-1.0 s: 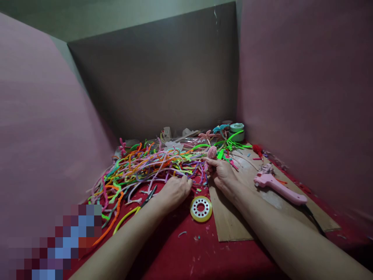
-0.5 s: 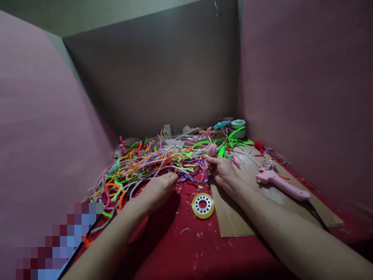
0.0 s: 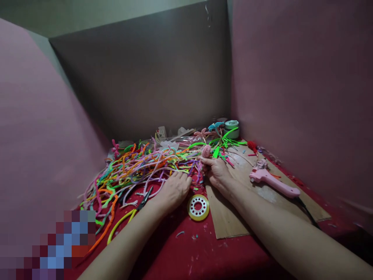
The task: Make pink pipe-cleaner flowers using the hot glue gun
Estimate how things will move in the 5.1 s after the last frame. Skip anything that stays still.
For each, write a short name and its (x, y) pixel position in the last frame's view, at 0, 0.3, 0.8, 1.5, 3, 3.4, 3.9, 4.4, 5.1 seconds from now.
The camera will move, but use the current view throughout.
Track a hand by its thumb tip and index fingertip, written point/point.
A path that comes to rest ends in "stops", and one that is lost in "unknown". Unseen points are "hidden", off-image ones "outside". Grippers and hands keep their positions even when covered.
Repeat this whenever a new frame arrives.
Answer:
pink pipe-cleaner flower: (207, 152) (208, 152) (207, 153) (205, 153) (197, 156) (196, 156) stops
thin dark wire stem: hidden hidden hidden (198, 182) (186, 176) (188, 174) (186, 176) (186, 178) (194, 182)
left hand: (186, 183)/(188, 185) (170, 178)/(172, 183) (187, 186)/(192, 187) (195, 187)/(198, 192) (185, 181)/(187, 186) (185, 183)/(188, 186) (184, 181)/(187, 187) (185, 182)/(187, 191) (191, 188)/(195, 191)

